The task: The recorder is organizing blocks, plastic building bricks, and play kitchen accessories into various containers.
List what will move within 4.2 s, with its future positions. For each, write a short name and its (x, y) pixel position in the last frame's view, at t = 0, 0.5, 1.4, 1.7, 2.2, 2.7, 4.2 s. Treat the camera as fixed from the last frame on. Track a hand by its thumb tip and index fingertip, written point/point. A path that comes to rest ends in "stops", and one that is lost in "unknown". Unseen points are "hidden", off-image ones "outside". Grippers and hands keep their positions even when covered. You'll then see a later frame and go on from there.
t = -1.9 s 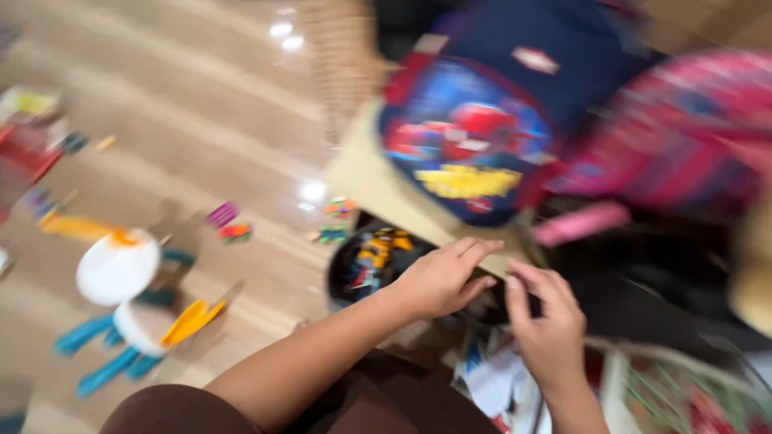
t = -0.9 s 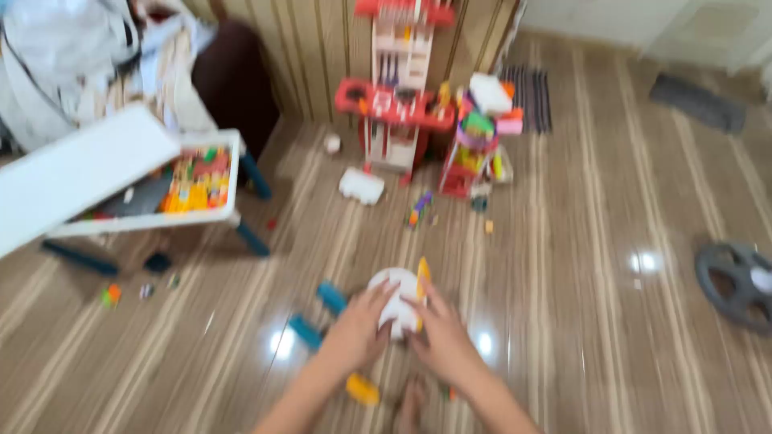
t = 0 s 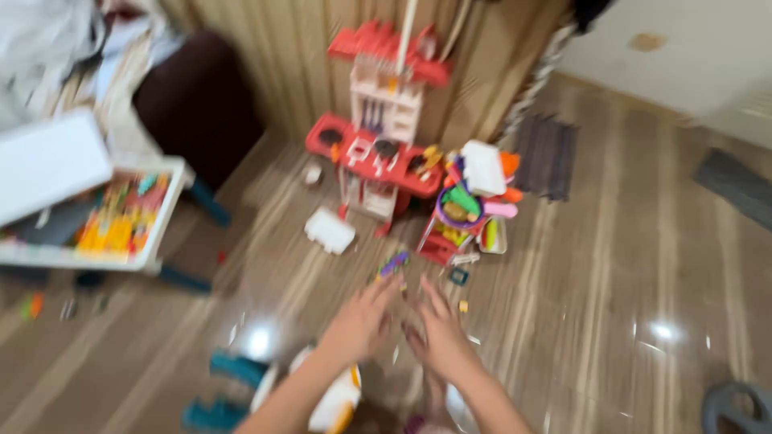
white rectangular table lid: (46, 166) (46, 166) (46, 166) (46, 166) (46, 166) outside (147, 54)
left hand: (387, 324)/(399, 279) (412, 231)/(407, 194) (161, 176)/(134, 156) (84, 170)/(58, 159) (13, 197)/(7, 198) outside/(5, 235) (43, 215)/(48, 214)
right hand: (408, 335)/(408, 297) (418, 237)/(406, 203) (205, 163)/(183, 153) (133, 156)/(118, 151) (123, 162)/(128, 162) (110, 163)/(132, 169) (128, 188)/(146, 184)

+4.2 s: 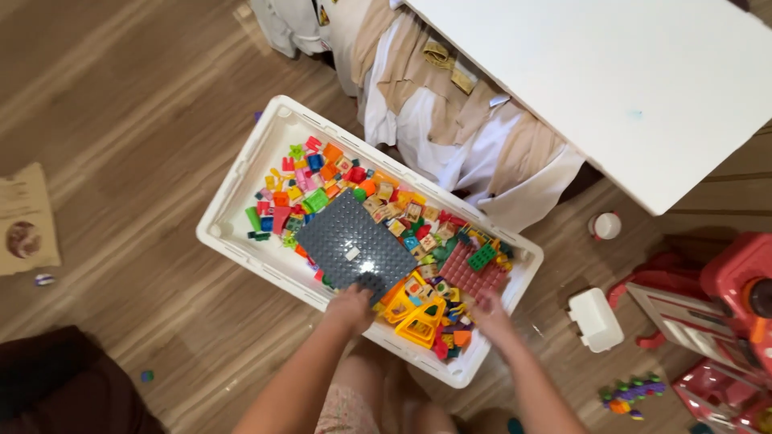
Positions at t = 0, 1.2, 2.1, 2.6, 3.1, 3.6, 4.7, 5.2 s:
small white plastic bin: (595, 319) (595, 319) (629, 317) (617, 327) (718, 379) (690, 377) (384, 336) (391, 326)
left hand: (373, 316)/(367, 296) (441, 351)/(470, 353) (606, 355)/(625, 335) (583, 341)/(596, 329) (624, 372)/(638, 346) (634, 358)/(659, 341) (399, 364)/(384, 351) (409, 354)/(390, 345)
right hand: (472, 306)/(483, 291) (569, 332)/(579, 327) (603, 331)/(616, 328) (595, 327)/(600, 330) (677, 361)/(683, 364) (670, 341)/(647, 346) (503, 357)/(499, 333) (421, 329)/(423, 290)

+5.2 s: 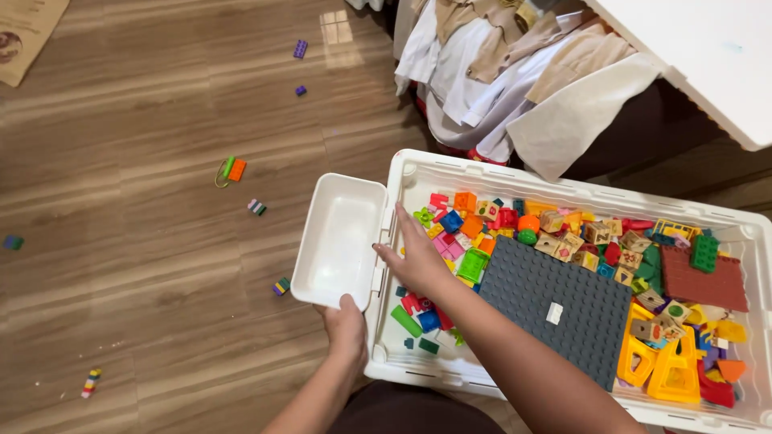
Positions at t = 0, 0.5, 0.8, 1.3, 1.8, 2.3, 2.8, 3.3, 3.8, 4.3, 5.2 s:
few wooden alphabet blocks: hidden hidden hidden (557, 249) (566, 235) (360, 238) stops
left hand: (345, 298)/(325, 282) (319, 302)/(273, 307) (403, 343)/(404, 303) (485, 270)/(496, 234) (473, 240)/(481, 212) (346, 237)/(340, 215) (390, 270)/(388, 227) (412, 285)/(422, 266) (366, 257)/(352, 222) (383, 271)/(372, 238) (475, 320)/(479, 286)
right hand: (377, 248)/(400, 204) (449, 278)/(467, 233) (513, 309)/(521, 266) (559, 263)/(556, 242) (555, 241)/(558, 223) (451, 218)/(455, 198) (526, 254)/(526, 239) (548, 247)/(554, 225) (530, 243)/(531, 224) (535, 247)/(543, 233) (545, 253)/(541, 234)

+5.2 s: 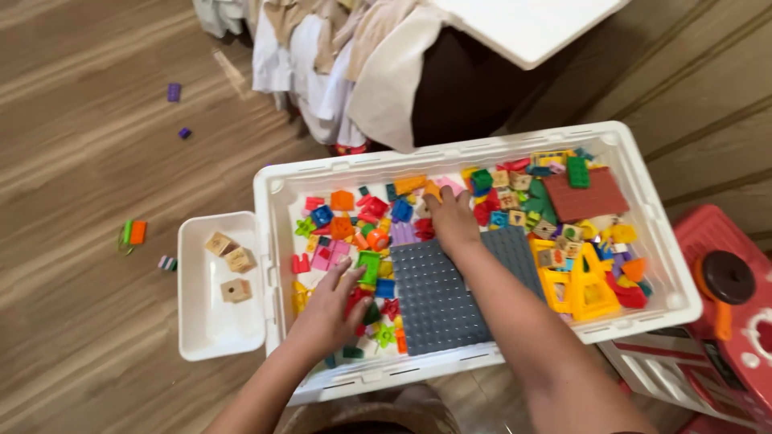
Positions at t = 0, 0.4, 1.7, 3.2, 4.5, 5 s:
dark grey studded baseplate: (467, 289) (467, 289) (483, 278) (363, 248) (374, 213) (374, 233)
small handful of wooden letter blocks: (437, 203) (331, 254) (215, 280) stops
left hand: (369, 301)/(364, 267) (315, 236)/(332, 233) (462, 302)/(424, 243) (370, 259)/(368, 227) (365, 243)/(372, 212) (365, 260)/(374, 228)
right hand: (438, 213)/(430, 197) (329, 266)/(315, 233) (490, 215)/(496, 193) (480, 204)/(473, 166) (443, 245)/(457, 231) (416, 251)/(428, 228)

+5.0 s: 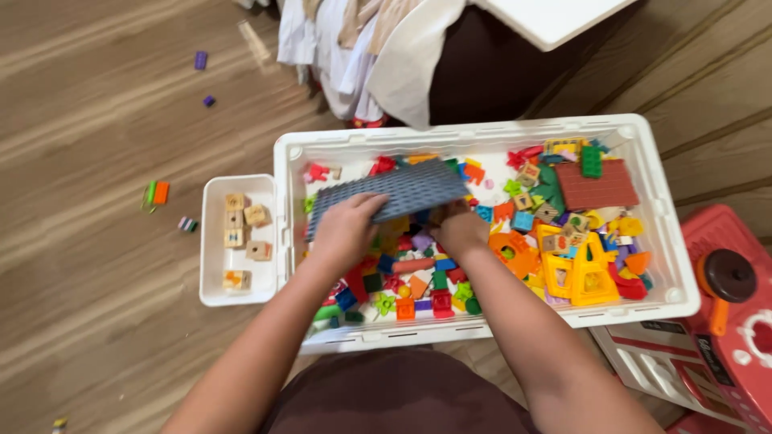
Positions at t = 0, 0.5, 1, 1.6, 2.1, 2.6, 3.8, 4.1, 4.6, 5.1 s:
dark grey studded baseplate: (388, 197) (373, 217) (373, 217) (403, 198) (389, 182) (385, 212) stops
yellow plastic A-frame piece: (580, 272) (580, 272) (580, 272) (580, 272) (580, 272) (580, 272) (572, 270) (561, 265) stops
handful of wooden picture cubes: (442, 215) (404, 244) (237, 230) (222, 205) stops
large handful of wooden alphabet blocks: hidden hidden hidden hidden (531, 174) (552, 203) (492, 235) (510, 240) (542, 250) (371, 227)
left hand: (377, 226)/(388, 196) (386, 212)/(411, 210) (247, 241)/(237, 228) (396, 237)/(409, 198) (391, 199)/(396, 174) (496, 291)/(508, 266) (509, 252)/(498, 234) (522, 230)/(515, 213) (496, 252)/(501, 239) (308, 230)/(298, 208)
right hand: (425, 225)/(438, 205) (397, 254)/(404, 231) (294, 229)/(303, 194) (525, 229)/(522, 198) (533, 202)/(522, 178) (574, 200)/(574, 179) (534, 222)/(551, 213) (546, 225)/(559, 220) (563, 228)/(544, 225) (367, 204)/(355, 203)

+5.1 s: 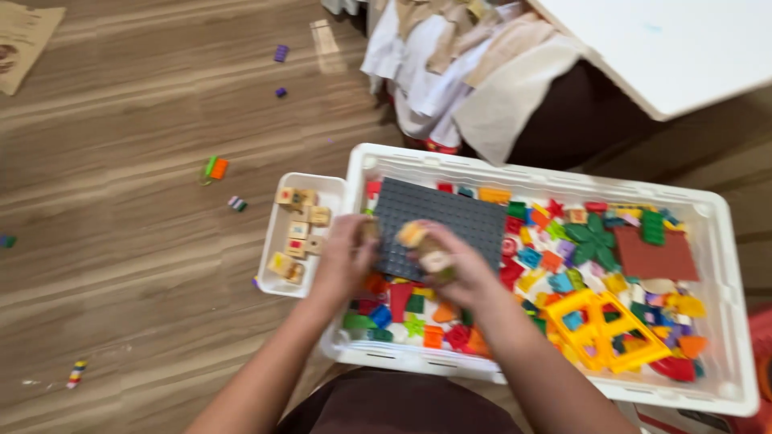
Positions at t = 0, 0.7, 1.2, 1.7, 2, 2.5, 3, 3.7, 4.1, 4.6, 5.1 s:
dark grey studded baseplate: (442, 230) (442, 230) (442, 230) (442, 230) (448, 233) (473, 196) (439, 191) (469, 240) (494, 235) (527, 237) (454, 234)
red roof plate with green brick: (656, 253) (656, 253) (656, 253) (656, 253) (634, 247) (629, 253) (646, 265) stops
yellow plastic A-frame piece: (603, 332) (603, 332) (591, 308) (594, 315) stops
green plastic palm leaf: (594, 241) (594, 241) (594, 241) (594, 241) (594, 241) (594, 241) (533, 263) (636, 244) stops
large handful of wooden alphabet blocks: (426, 250) (358, 249) (310, 248) stops
wooden cube with red letter: (577, 216) (577, 216) (577, 216) (577, 216) (577, 216) (577, 216) (552, 235) (480, 276) hidden hidden hidden
left hand: (377, 243)/(372, 220) (351, 245)/(331, 209) (472, 284)/(489, 250) (475, 311)/(486, 274) (460, 286)/(475, 249) (436, 219)/(458, 197) (401, 225)/(409, 200) (490, 255)/(496, 248) (324, 231)/(314, 210) (385, 245)/(367, 205) (466, 318)/(480, 265)
right hand: (437, 229)/(423, 226) (511, 266)/(539, 251) (594, 322)/(595, 302) (591, 299)/(600, 280) (623, 276)/(653, 243) (641, 284)/(645, 259) (549, 241)/(554, 228) (484, 300)/(499, 261) (517, 319)/(512, 276) (555, 289)/(603, 272) (666, 364)/(722, 378)

